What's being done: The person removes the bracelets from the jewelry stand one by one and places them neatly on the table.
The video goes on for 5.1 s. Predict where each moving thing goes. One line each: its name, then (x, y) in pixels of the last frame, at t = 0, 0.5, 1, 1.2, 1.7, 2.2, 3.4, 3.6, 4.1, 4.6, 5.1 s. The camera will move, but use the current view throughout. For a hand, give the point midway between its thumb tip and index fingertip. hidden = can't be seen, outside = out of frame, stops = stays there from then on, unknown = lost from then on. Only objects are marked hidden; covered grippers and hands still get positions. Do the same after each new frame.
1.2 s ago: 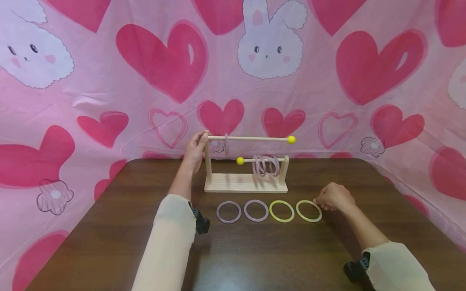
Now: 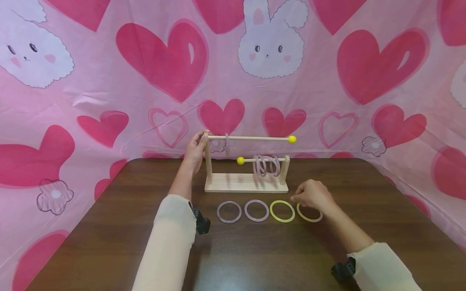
right hand: (295, 201) (288, 195) (275, 190) (270, 188) (256, 184) (245, 177) (225, 150) (224, 149) (220, 147) (224, 146) (228, 145)

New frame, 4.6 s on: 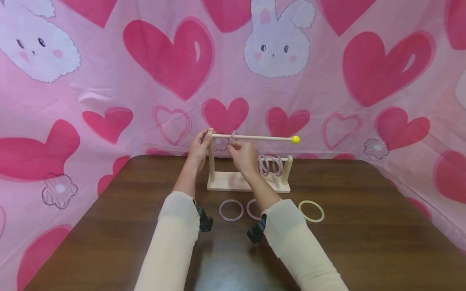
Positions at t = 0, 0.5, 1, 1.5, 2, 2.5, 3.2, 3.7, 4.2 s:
translucent pale pink bangle: (233, 141) (236, 139) (243, 139) (254, 140) (265, 140) (269, 140) (276, 141) (281, 141) (286, 141)
right hand: (228, 145) (232, 144) (239, 143) (250, 142) (261, 142) (266, 142) (273, 144) (278, 144) (284, 145)

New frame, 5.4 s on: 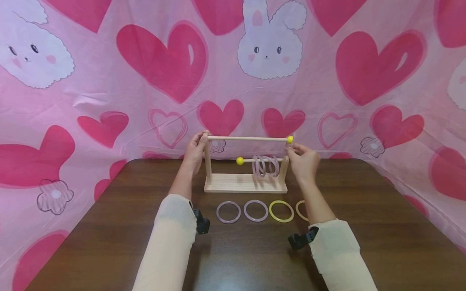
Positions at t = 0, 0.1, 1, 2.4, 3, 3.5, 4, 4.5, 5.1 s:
translucent pale pink bangle: (289, 144) (290, 144) (295, 155) (311, 174) (320, 182) (332, 191) (332, 201) (334, 207) (334, 210)
right hand: (291, 146) (291, 146) (303, 153) (323, 172) (335, 182) (345, 191) (342, 200) (346, 210) (351, 215)

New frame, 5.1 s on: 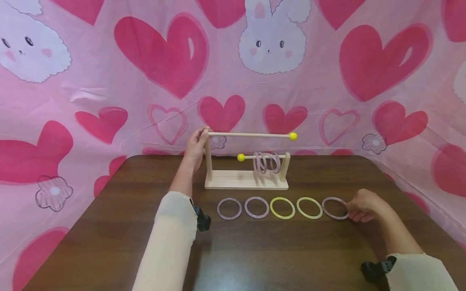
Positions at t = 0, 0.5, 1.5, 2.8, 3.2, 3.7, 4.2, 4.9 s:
right hand: (353, 213) (353, 214) (353, 211) (308, 190) (294, 185) (274, 179) (260, 175) (259, 165)

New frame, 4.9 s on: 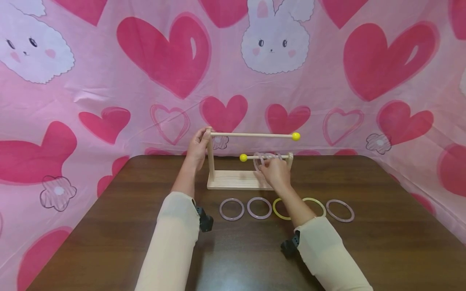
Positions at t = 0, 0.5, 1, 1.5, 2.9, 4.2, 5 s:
translucent lilac bangle: (258, 163) (257, 162) (255, 161) (249, 160) (241, 171) (236, 206) (238, 232)
right hand: (261, 165) (261, 163) (257, 161) (254, 161) (249, 173) (245, 204) (244, 228)

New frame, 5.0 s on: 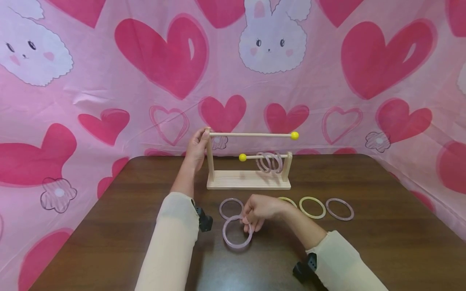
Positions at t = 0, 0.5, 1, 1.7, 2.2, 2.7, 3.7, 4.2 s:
right hand: (243, 227) (241, 234) (242, 232) (240, 229) (239, 226) (240, 224) (240, 198) (246, 182)

